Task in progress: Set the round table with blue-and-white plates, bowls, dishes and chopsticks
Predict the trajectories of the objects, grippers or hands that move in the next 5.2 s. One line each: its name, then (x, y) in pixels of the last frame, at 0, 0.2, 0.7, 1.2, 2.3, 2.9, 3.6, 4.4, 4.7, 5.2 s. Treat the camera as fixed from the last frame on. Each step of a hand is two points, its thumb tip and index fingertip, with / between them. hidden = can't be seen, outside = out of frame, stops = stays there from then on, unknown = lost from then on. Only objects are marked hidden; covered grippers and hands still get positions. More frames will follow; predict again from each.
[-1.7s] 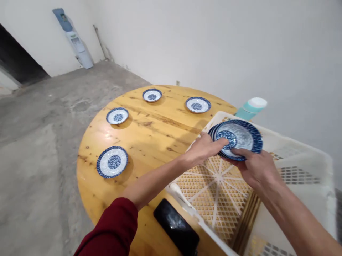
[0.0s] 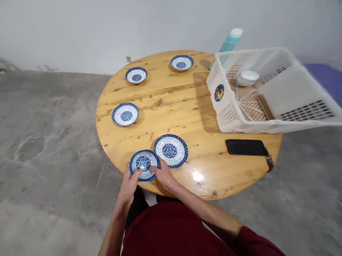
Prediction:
blue-and-white bowl: (145, 165) (149, 151) (144, 131) (161, 103) (164, 98) (167, 89) (198, 136) (176, 149) stops
left hand: (142, 168)/(140, 164) (144, 152)/(145, 150) (138, 129)/(138, 131) (156, 103)/(156, 106) (158, 91)/(157, 95) (159, 83)/(164, 79) (189, 124)/(197, 122) (169, 138)/(178, 137) (170, 139)/(177, 138) (168, 139)/(173, 141)
right hand: (151, 167)/(148, 159) (152, 154)/(152, 149) (142, 133)/(146, 133) (159, 109)/(163, 106) (168, 97)/(170, 101) (174, 94)/(173, 94) (201, 144)/(201, 150) (178, 154)/(179, 160) (179, 155)/(179, 161) (176, 156)/(176, 162)

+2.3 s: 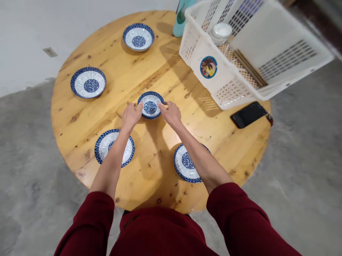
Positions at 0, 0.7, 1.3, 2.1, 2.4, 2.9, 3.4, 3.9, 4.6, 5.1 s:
blue-and-white bowl: (151, 105) (153, 96) (226, 139) (201, 159) (199, 159) (198, 160) (193, 161) stops
left hand: (142, 102)/(139, 106) (143, 94)/(144, 84) (217, 134)/(217, 125) (191, 155)/(197, 146) (191, 154)/(195, 147) (189, 155)/(194, 153) (163, 165)/(163, 157) (122, 203)/(127, 191) (61, 205)/(76, 191) (88, 143)/(99, 138)
right hand: (157, 103)/(160, 105) (168, 100)/(165, 99) (239, 150)/(244, 158) (210, 166)/(216, 173) (212, 167)/(217, 175) (210, 169)/(214, 177) (223, 171)/(215, 165) (157, 204)/(155, 195) (116, 209)/(119, 196) (149, 147)/(150, 140)

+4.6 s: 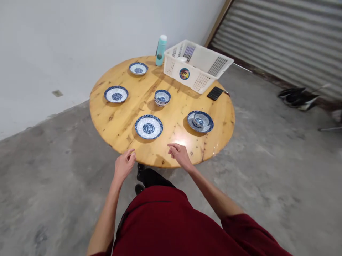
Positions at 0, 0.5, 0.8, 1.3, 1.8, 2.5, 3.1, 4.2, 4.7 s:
blue-and-white bowl: (162, 97) (162, 97) (162, 97) (163, 97) (166, 92) (152, 127) (151, 130) stops
left hand: (134, 153)/(136, 150) (138, 114)/(141, 115) (144, 106)/(146, 107) (155, 94)/(156, 94) (155, 91)/(158, 90) (139, 120)/(145, 121) (137, 116)/(142, 118) (127, 118)/(131, 118) (117, 121)/(122, 122)
right hand: (171, 147)/(167, 146) (174, 111)/(172, 110) (174, 102)/(172, 102) (170, 97)/(169, 99) unknown

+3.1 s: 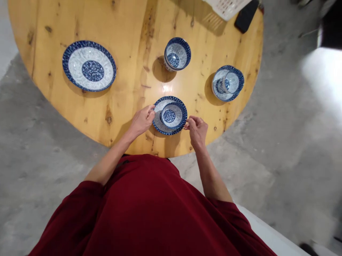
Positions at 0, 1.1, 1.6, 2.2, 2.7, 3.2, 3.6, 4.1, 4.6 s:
left hand: (153, 112)/(157, 109) (139, 120)/(142, 115) (129, 132)/(134, 127) (110, 143)/(114, 137) (108, 150)/(112, 145) (60, 133)/(69, 128) (16, 116)/(32, 113) (42, 76)/(56, 79) (56, 55)/(61, 63)
right hand: (188, 119)/(187, 119) (182, 123)/(181, 121) (156, 139)/(156, 136) (132, 148)/(132, 145) (132, 146)/(131, 144) (108, 137)/(110, 135) (80, 136)/(86, 133) (96, 102)/(101, 103) (91, 84)/(95, 89)

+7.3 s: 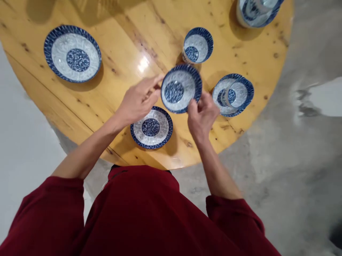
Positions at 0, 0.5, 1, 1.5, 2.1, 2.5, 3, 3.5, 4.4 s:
blue-and-white bowl: (181, 88) (156, 128) (153, 129) (152, 130) (149, 130) stops
blue-and-white bowl: (197, 46) (197, 46) (197, 46) (197, 46) (197, 46) (197, 46) (153, 59) (75, 51) (73, 63)
left hand: (157, 92)/(163, 82) (139, 126)/(147, 124) (138, 125)/(140, 132) (139, 124)/(142, 130) (131, 113)/(137, 113) (135, 109)/(140, 107) (124, 81)/(126, 76) unknown
right hand: (193, 97)/(189, 98) (165, 135)/(165, 136) (163, 137)/(164, 141) (163, 137)/(162, 139) (184, 108)/(181, 109) (193, 59)/(190, 63) (159, 74)/(156, 74) (93, 61)/(91, 64) (89, 70)/(85, 71)

